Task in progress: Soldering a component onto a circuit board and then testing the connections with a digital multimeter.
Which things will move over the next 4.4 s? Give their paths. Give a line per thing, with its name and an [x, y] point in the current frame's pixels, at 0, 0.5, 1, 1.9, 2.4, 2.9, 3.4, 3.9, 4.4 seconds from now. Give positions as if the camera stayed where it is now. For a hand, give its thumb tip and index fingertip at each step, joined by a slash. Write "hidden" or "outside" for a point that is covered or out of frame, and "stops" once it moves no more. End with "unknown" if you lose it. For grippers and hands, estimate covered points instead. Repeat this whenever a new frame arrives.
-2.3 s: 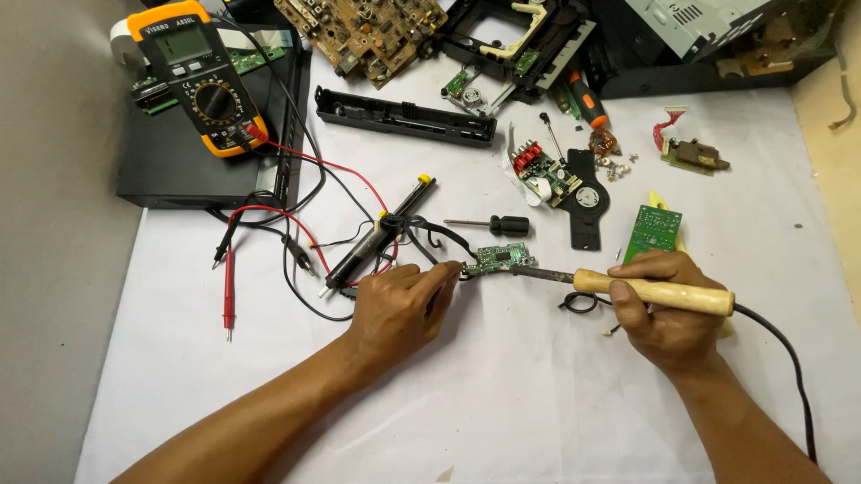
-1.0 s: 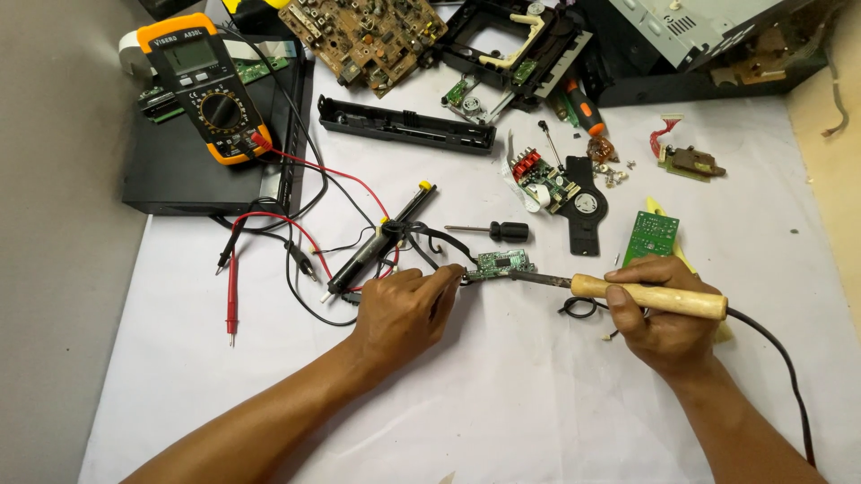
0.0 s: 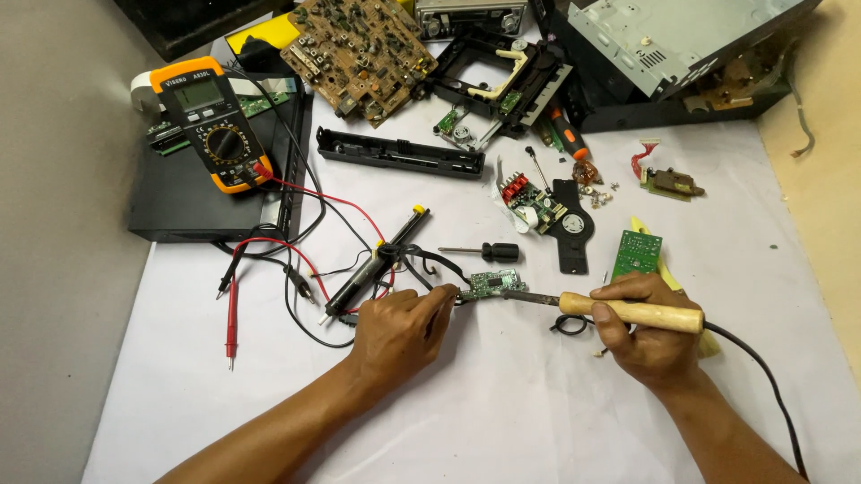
soldering iron with wooden handle: [603, 309] [602, 312] [602, 311] [603, 311] [634, 303] [610, 305] [600, 308] [597, 310] [594, 312]
right hand: [600, 305]/[603, 296] [598, 307]/[604, 298] [598, 306]/[604, 297] [600, 305]/[604, 298] [635, 293]/[640, 292] [608, 300]/[612, 294] [597, 304]/[602, 296] [593, 306]/[600, 297] [590, 309]/[597, 298]

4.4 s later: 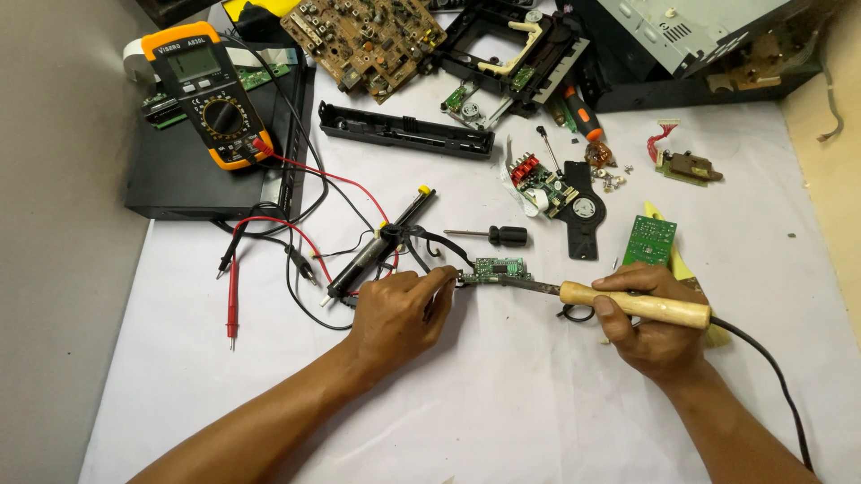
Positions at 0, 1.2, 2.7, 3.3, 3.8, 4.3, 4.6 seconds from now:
right hand: [600, 297]/[607, 286] [600, 298]/[607, 287] [599, 298]/[607, 286] [618, 291]/[622, 285] [606, 294]/[611, 284] [599, 296]/[609, 284] [598, 298]/[606, 286]

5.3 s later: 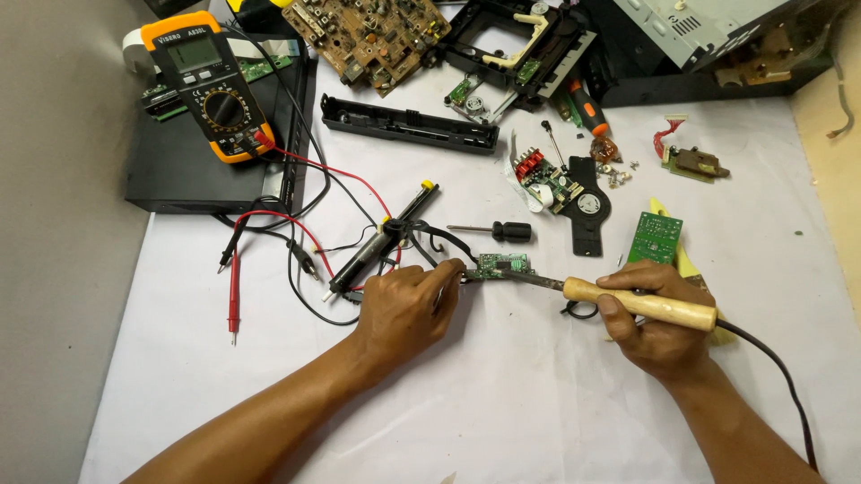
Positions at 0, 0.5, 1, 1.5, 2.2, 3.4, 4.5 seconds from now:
left hand: [448, 274]/[454, 274] [451, 273]/[455, 273] [450, 275]/[456, 274] [448, 275]/[456, 274] [448, 276]/[458, 274] [450, 274]/[456, 273] [467, 276]/[463, 280]

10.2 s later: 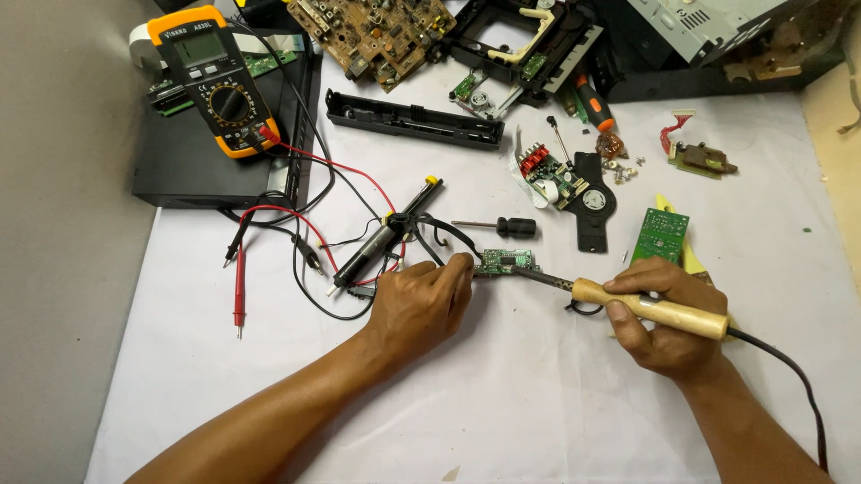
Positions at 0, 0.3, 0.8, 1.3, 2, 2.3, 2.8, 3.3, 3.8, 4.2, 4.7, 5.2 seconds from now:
soldering iron with wooden handle: [619, 301] [619, 301] [657, 293] [657, 291] [656, 287] [655, 287] [708, 283] [733, 271] stops
left hand: [462, 269]/[460, 278] [462, 269]/[459, 278] [453, 283]/[454, 286] [486, 334]/[491, 333] [484, 288]/[480, 250] [480, 282]/[466, 253] [475, 278]/[466, 256] stops
right hand: [612, 298]/[618, 288] [613, 299]/[618, 287] [657, 289]/[666, 279] [658, 286]/[665, 277] [660, 282]/[664, 274] [657, 283]/[661, 274] [719, 281]/[723, 267] [747, 270]/[745, 257] [747, 267]/[743, 255] stops

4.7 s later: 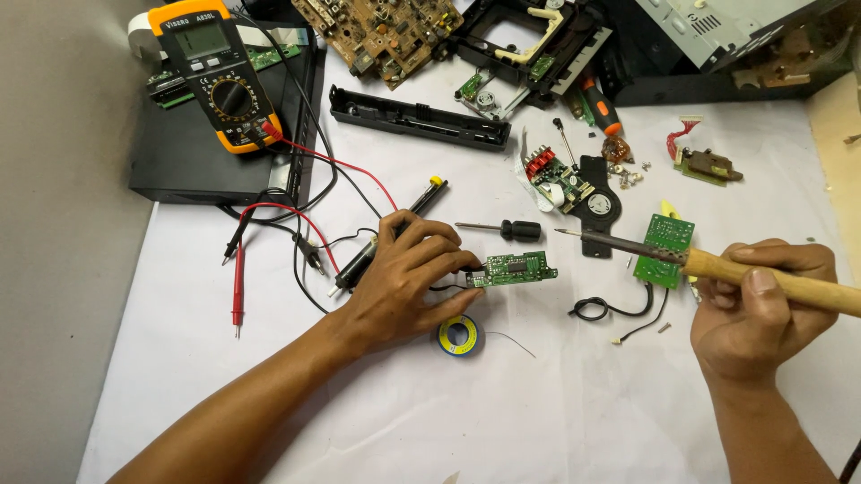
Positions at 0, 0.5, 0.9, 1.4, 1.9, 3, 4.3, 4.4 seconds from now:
soldering iron with wooden handle: [744, 277] [745, 278] [743, 278] [750, 275] [755, 268] [763, 259] [853, 202] [852, 196]
small narrow green and brown circuit board with black cable: [515, 269] [515, 267] [510, 264] [495, 240] [486, 235] [481, 235] [470, 228] [469, 226]
left hand: [485, 286]/[477, 263] [484, 288]/[475, 265] [484, 284]/[476, 264] [454, 251]/[456, 253] [443, 241]/[449, 246] [439, 237]/[442, 250] [427, 234]/[427, 260] [426, 234]/[425, 258]
right hand: [754, 276]/[752, 263] [752, 274]/[749, 263] [752, 274]/[749, 263] [762, 277]/[755, 264] [764, 268]/[759, 260] [772, 259]/[761, 253] outside/[847, 191] outside/[846, 195]

